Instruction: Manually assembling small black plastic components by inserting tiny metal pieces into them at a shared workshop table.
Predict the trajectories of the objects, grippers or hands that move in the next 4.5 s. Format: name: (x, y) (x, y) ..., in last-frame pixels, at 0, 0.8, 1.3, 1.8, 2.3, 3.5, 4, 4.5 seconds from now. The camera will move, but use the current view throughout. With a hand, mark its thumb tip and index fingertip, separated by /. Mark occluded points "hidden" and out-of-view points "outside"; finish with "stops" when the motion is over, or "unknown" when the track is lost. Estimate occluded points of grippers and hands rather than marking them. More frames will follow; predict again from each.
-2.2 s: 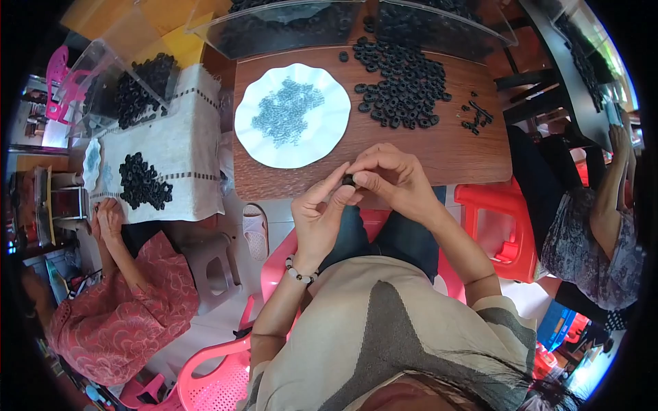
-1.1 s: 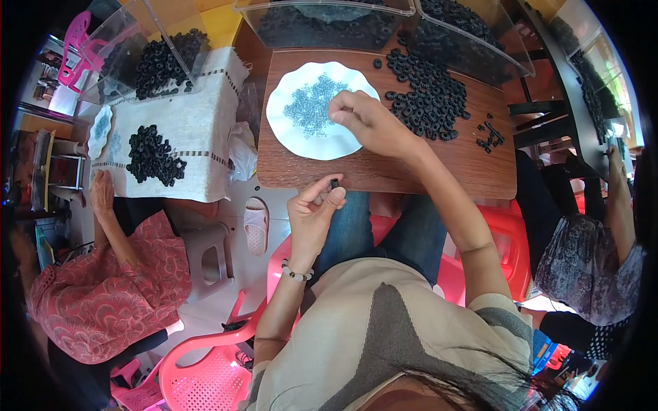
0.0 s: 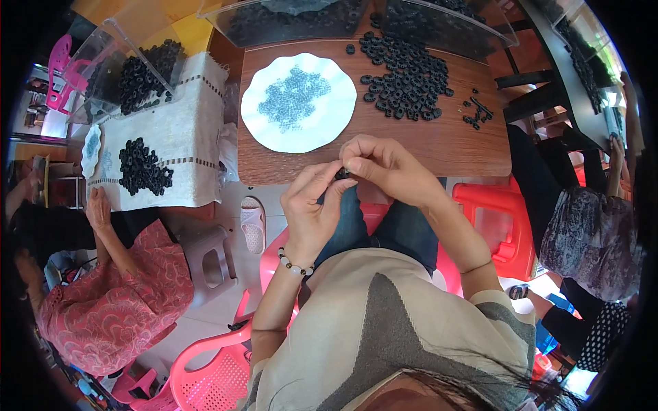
small black plastic ring: (341, 174) (352, 179) (361, 178) (368, 182) (372, 188) (378, 188) (381, 194) (387, 201)
small black plastic cap: (389, 113) (392, 112) (388, 153) (384, 177) (385, 184) (391, 186) (392, 195) (399, 202)
tiny metal piece: (343, 169) (352, 178) (362, 176) hidden hidden hidden hidden hidden
left hand: (349, 181)/(343, 159) (362, 189)/(356, 171) (365, 186)/(363, 166) (369, 190)/(371, 169) (360, 195)/(373, 176) (371, 194)/(378, 173) (367, 197)/(380, 182) (376, 208)/(390, 189)
right hand: (347, 166)/(343, 170) (392, 118)/(394, 110) (387, 155)/(383, 153) (384, 179)/(387, 179) (384, 188)/(391, 187) (395, 187)/(395, 186) (392, 196)/(400, 198) (397, 204)/(383, 193)

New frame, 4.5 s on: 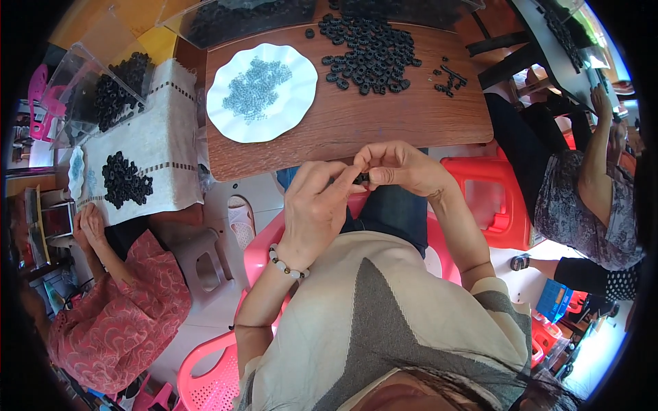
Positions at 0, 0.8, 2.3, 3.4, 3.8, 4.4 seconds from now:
small black plastic ring: (359, 179) (362, 190) (359, 161) hidden hidden hidden
small black plastic cap: (364, 177) (367, 189) (361, 154) hidden hidden hidden
small black plastic ring: (405, 83) (405, 83) (405, 83) (405, 83) (399, 93) (318, 160)
left hand: (349, 188)/(359, 166) (353, 198)/(360, 180) (360, 182)/(346, 164) (348, 174)/(347, 167) (347, 168)/(348, 156) (319, 170)/(313, 149)
right hand: (369, 181)/(355, 172) (376, 182)/(341, 185) (362, 156)/(360, 148) (410, 90)/(413, 78) (402, 102)/(407, 90) (326, 158)/(323, 149)

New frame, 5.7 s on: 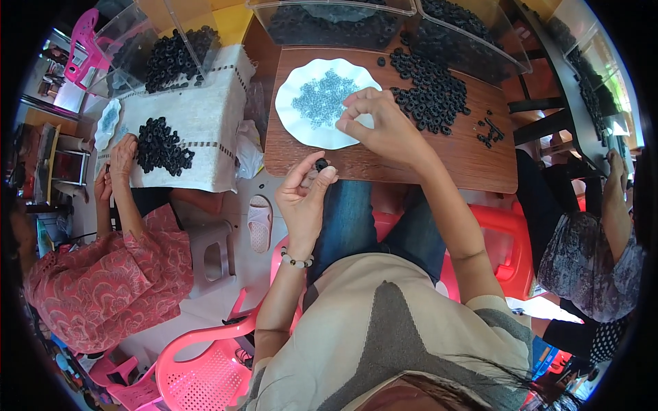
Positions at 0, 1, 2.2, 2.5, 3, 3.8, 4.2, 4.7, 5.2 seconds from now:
small black plastic ring: (322, 164) (353, 177) (375, 183) (374, 184) (388, 185) (385, 192) (383, 193) stops
small black plastic cap: (446, 130) (446, 130) hidden hidden (400, 181) (390, 190) (388, 192) stops
tiny metal piece: (338, 121) (354, 174) (374, 182) (372, 183) hidden hidden hidden hidden hidden
left hand: (332, 172)/(322, 153) (358, 184)/(354, 156) (375, 189)/(374, 172) (375, 190)/(372, 174) (384, 191)/(391, 173) (375, 195)/(388, 177) (375, 197)/(385, 180) (372, 199)/(385, 185) (378, 200)/(382, 184)
right hand: (344, 126)/(347, 124) (361, 172)/(368, 165) (443, 137)/(444, 132) (435, 130)/(438, 123) (407, 182)/(403, 178) (401, 193)/(399, 187) (400, 194)/(401, 191) (399, 200)/(399, 196) (399, 207)/(396, 191)

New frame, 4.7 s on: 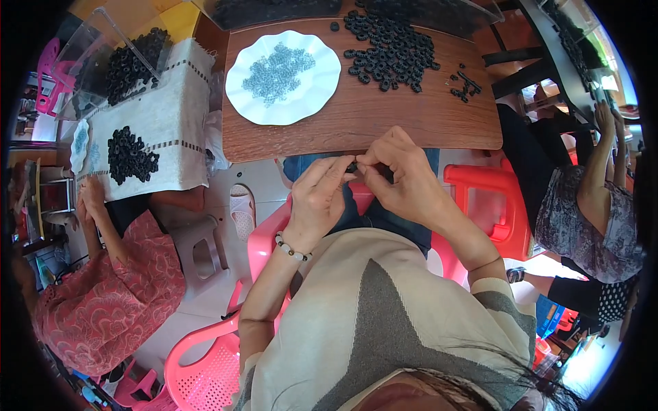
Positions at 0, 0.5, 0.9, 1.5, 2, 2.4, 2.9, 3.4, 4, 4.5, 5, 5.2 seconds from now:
small black plastic ring: (351, 167) (344, 167) (349, 168) (350, 174) (352, 178) (351, 175) (354, 181) (356, 175) (370, 175) (373, 178) (368, 160) (368, 157)
small black plastic cap: (355, 165) (350, 165) (356, 166) (354, 171) (358, 176) (355, 175) (357, 179) (362, 172) (377, 173) (381, 175) (375, 152) (377, 149)
left hand: (339, 172)/(351, 154) (344, 172)/(346, 154) (349, 175)/(350, 156) (345, 177)/(352, 160) (349, 181)/(354, 164) (345, 177)/(353, 161) (342, 186)/(353, 168) (351, 179)/(357, 161) (362, 183)/(370, 161) (363, 185)/(376, 164) (365, 170)/(368, 149) (369, 170)/(367, 147)
right hand: (367, 169)/(367, 165) (367, 176)/(361, 159) (372, 170)/(363, 157) (363, 174)/(364, 169) (369, 176)/(365, 176) (367, 173)/(364, 175) (368, 180)/(368, 178) (371, 172)/(364, 165) (391, 160)/(353, 172) (394, 166)/(361, 175) (394, 140)/(373, 139) (376, 159)/(374, 149)

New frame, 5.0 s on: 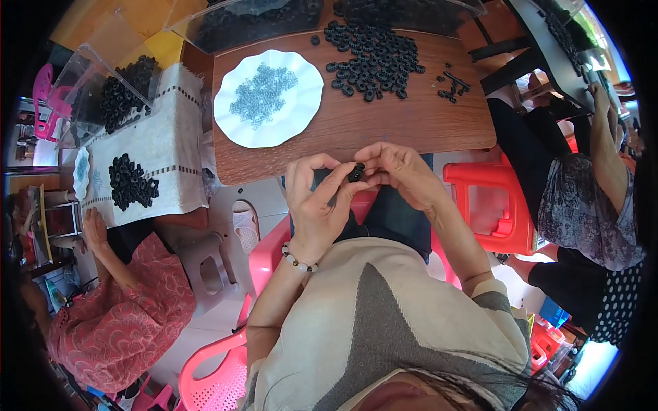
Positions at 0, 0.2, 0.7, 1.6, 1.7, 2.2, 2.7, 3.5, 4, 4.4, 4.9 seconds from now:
small black plastic ring: (402, 95) (402, 95) (402, 95) (384, 113) (371, 129) (306, 169) (283, 174) (284, 173) (273, 158) (307, 167) (331, 176)
tiny metal piece: hidden hidden hidden hidden hidden hidden hidden (283, 102) (288, 112) (317, 164) (329, 168)
left hand: (353, 185)/(353, 165) (357, 184)/(353, 162) (348, 183)/(348, 181) (347, 168)/(346, 156) (353, 166)/(349, 147) (302, 167)/(308, 156) (280, 173)/(289, 165) (296, 172)/(298, 164) (295, 163)/(283, 144) (327, 176)/(313, 151) (341, 186)/(336, 165)
right hand: (379, 153)/(360, 153) (362, 173)/(360, 163) outside (384, 123)/(387, 112) (373, 139)/(374, 126) (323, 139)/(316, 129) (282, 97)/(277, 85) (286, 100)/(283, 93) (291, 110)/(288, 108) (326, 165)/(322, 158) (338, 174)/(339, 163)

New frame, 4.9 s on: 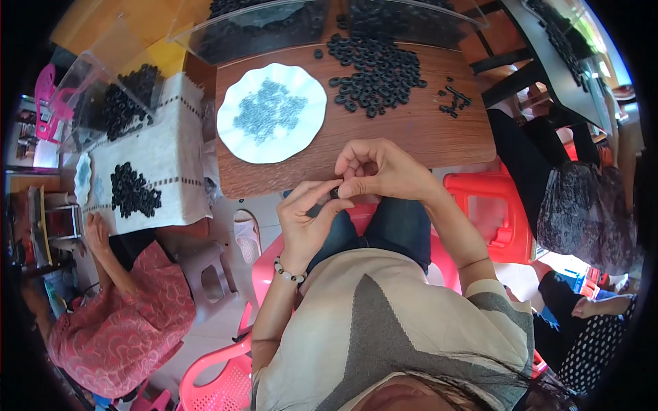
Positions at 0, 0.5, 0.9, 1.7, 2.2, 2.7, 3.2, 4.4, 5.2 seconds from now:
small black plastic ring: (335, 192) (340, 186) (346, 188) (351, 201) (349, 202) (355, 205) (355, 207) hidden (369, 192)
small black plastic cap: (371, 113) (383, 110) (376, 149) (355, 200) (353, 201) (361, 207) (360, 207) hidden (379, 187)
tiny metal piece: (333, 184) (341, 186) (346, 187) hidden hidden hidden hidden hidden hidden
left hand: (344, 201)/(340, 180) (349, 194)/(346, 175) (348, 195)/(349, 174) (347, 206)/(351, 188) (346, 207)/(348, 189) (344, 212)/(351, 190) (347, 213)/(356, 193) (353, 223)/(371, 200) (372, 203)/(368, 183)
right hand: (342, 190)/(343, 179) (387, 113)/(389, 107) (384, 148)/(381, 149) (365, 200)/(368, 197) (358, 200)/(362, 203) (366, 203)/(339, 203) (362, 202)/(338, 203) (378, 205)/(351, 212) (392, 176)/(371, 182)

